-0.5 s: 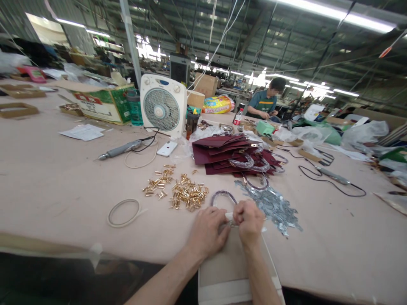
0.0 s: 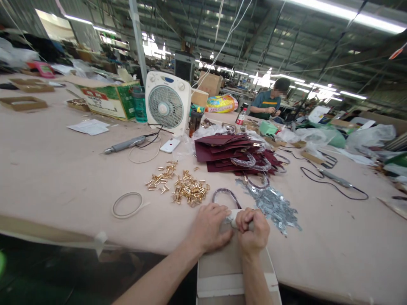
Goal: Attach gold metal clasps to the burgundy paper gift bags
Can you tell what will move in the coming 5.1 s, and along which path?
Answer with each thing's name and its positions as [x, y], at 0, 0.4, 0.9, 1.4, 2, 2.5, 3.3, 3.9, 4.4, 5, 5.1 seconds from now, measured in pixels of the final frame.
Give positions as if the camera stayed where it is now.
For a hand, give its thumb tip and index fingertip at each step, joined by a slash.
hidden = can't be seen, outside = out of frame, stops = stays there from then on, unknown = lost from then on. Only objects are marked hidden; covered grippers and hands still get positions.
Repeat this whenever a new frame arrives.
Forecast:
gift bag panel with beige backing and handle: [233, 264] [232, 266] [233, 264] [234, 264] [235, 263] [235, 265] [235, 269] [235, 265] [238, 262] [240, 259] [244, 256]
gray cylindrical pressing tool: [243, 224] [237, 225] [236, 218] [230, 216] [231, 215] [229, 217] [249, 228] [229, 228] [218, 230] [220, 226] [222, 215]
left hand: [232, 234]/[234, 216] [232, 234]/[234, 222] [235, 239]/[233, 217] [235, 238]/[232, 218] [234, 235]/[231, 220] [231, 235]/[230, 219] [210, 221]/[210, 205] [212, 222]/[218, 212] [211, 221]/[216, 209] [212, 217]/[217, 211] [213, 216]/[217, 213]
right hand: [257, 215]/[248, 225] [242, 212]/[234, 223] [251, 199]/[243, 209] [237, 191]/[232, 200] [241, 201]/[235, 217] [230, 201]/[229, 216] [268, 214]/[260, 220] [248, 209]/[240, 221] [227, 219]/[219, 234] [214, 213]/[210, 222] [215, 203]/[212, 214]

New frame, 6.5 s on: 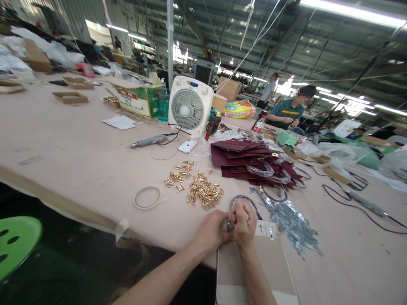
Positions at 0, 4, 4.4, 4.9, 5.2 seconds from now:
gray cylindrical pressing tool: [229, 225] hidden [327, 260] stops
piece of translucent tape: [121, 229] [123, 239] [222, 255] [223, 252] [221, 249]
left hand: [234, 237]/[234, 226] [127, 239]/[128, 248] [220, 252]/[217, 264] [222, 250]/[221, 259] [220, 249]/[222, 252]

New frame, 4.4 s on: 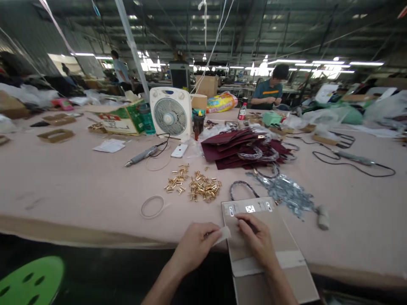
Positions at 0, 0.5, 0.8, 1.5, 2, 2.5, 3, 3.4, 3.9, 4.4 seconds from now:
piece of translucent tape: [223, 235] [225, 232] [224, 231] [224, 231] [224, 230] [221, 225] [226, 225] [227, 227] [227, 222] [222, 225]
piece of translucent tape: hidden hidden hidden hidden hidden hidden [279, 199] [270, 199] [269, 201] [264, 205]
left hand: [221, 233]/[222, 243] [224, 231]/[225, 240] [223, 231]/[226, 233] [223, 227]/[223, 237] [224, 226]/[224, 236] [221, 221]/[220, 228] [228, 217]/[226, 230] [230, 220]/[229, 230] [228, 218]/[231, 224] [223, 227]/[221, 201]
right hand: [240, 221]/[235, 218] [230, 231]/[226, 228] [228, 231]/[225, 232] [228, 229]/[225, 230] [229, 228]/[226, 231] [232, 234]/[230, 239] [284, 201]/[281, 204] [270, 198]/[273, 205] [267, 204]/[265, 200] [264, 200]/[264, 197]

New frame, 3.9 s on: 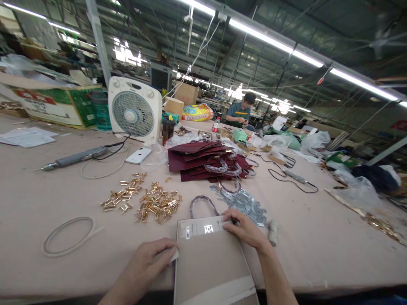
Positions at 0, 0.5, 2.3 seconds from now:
piece of translucent tape: [174, 255] [167, 260] [164, 273]
piece of translucent tape: [226, 224] [221, 228] [220, 231]
left hand: [175, 250]/[179, 256] [167, 263]/[172, 225] unknown
right hand: [224, 225]/[223, 221] [223, 220]/[223, 215] [173, 264]/[168, 270]

